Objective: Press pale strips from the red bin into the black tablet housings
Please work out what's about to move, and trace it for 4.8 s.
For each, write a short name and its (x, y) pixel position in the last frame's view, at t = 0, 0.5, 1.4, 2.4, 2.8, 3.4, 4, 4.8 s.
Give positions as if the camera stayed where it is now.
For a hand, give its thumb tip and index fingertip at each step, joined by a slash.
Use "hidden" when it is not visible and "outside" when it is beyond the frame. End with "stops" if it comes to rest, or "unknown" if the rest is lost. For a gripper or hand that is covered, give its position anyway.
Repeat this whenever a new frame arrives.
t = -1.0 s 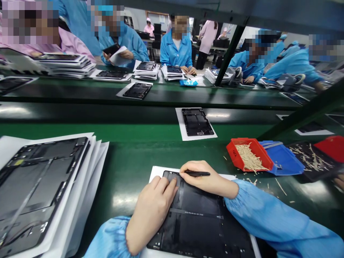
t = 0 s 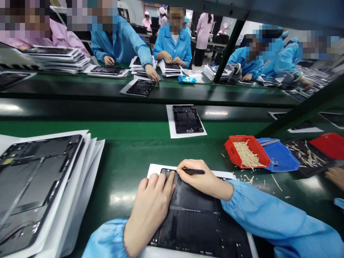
black tweezers: (192, 171) (204, 172) (202, 171) (202, 176) (202, 178) (209, 172) (209, 171) (210, 179)
left hand: (171, 186)/(174, 171) (170, 188)/(176, 174) (169, 188)/(180, 175) (170, 186)/(181, 172) stops
right hand: (180, 170)/(178, 174) (189, 170)/(188, 174) (190, 170)/(185, 172) (190, 173)/(187, 175) (189, 175)/(186, 176) (195, 170)/(193, 174) (196, 170)/(192, 172) (197, 175)/(193, 177)

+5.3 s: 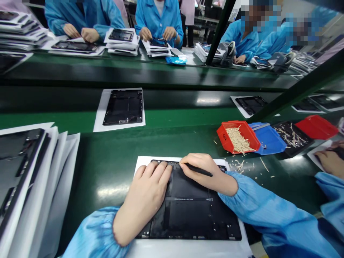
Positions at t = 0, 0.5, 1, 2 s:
black tweezers: (197, 170) (201, 168) (200, 174) (185, 167)
left hand: (164, 178)/(171, 167) (164, 179)/(171, 168) (164, 176)/(170, 168) (166, 166)/(168, 162)
right hand: (184, 166)/(180, 169) (186, 165)/(184, 169) (186, 169)/(185, 173) (173, 165)/(170, 168)

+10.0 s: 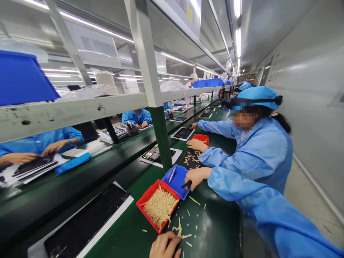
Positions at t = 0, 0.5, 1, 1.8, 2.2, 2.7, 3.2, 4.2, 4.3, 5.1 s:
black tablet housing on white sheet: (89, 222) (89, 222) (89, 222) outside outside outside hidden outside stops
black tweezers: (187, 184) (190, 182) (190, 203) (190, 211) (189, 203) (187, 204) (168, 234) (172, 227) (172, 222) (173, 213)
thin pale strip: hidden hidden hidden hidden hidden hidden outside (160, 228) (161, 226) (165, 223)
right hand: (193, 191)/(187, 190) (189, 187)/(187, 187) (185, 211)/(186, 209) (184, 214)/(184, 217) (181, 209)/(183, 209) (177, 215)/(180, 220) (156, 257)/outside (163, 228)/(168, 237) (163, 224)/(168, 233) (165, 215)/(166, 223)

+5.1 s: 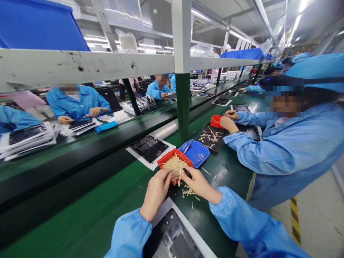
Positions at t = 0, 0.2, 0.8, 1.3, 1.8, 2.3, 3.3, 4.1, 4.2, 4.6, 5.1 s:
black tablet housing on white sheet: (169, 244) (169, 244) (169, 244) (169, 244) outside outside outside outside stops
black tweezers: (187, 173) (188, 172) (182, 186) (190, 168) (185, 186) (179, 208) (153, 252) (124, 257) (123, 257) (124, 256) outside
thin pale strip: (180, 178) (180, 178) (174, 183) (173, 198) hidden hidden hidden hidden hidden hidden hidden
left hand: (173, 174)/(175, 173) (178, 183)/(179, 190) (176, 182)/(176, 188) (173, 207)/(173, 216) (148, 248)/(157, 232) (145, 256)/(154, 236) outside outside outside outside outside
right hand: (181, 173)/(181, 178) (181, 173)/(182, 177) (180, 186)/(175, 186) (185, 168)/(186, 171) (182, 176)/(173, 184) (163, 215)/(167, 219) outside outside outside outside outside

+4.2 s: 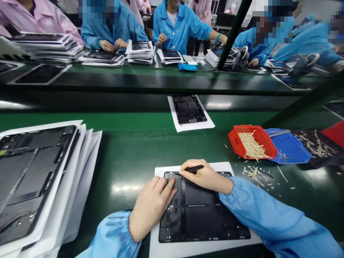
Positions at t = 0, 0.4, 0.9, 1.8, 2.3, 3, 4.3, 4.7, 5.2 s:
black tweezers: (192, 168) (192, 168) (193, 170) (203, 172) (202, 169) (201, 168) (203, 171) (202, 165) (201, 176)
left hand: (173, 190)/(175, 179) (173, 191)/(175, 178) (174, 189)/(177, 173) (172, 191)/(180, 178) (173, 191)/(179, 177) (175, 189)/(182, 174) stops
right hand: (183, 171)/(181, 173) (183, 171)/(180, 172) (182, 171)/(178, 173) (191, 171)/(189, 174) (190, 170)/(187, 172) (191, 168)/(187, 170) (192, 170)/(187, 171) (190, 166)/(186, 167) (192, 174)/(185, 174)

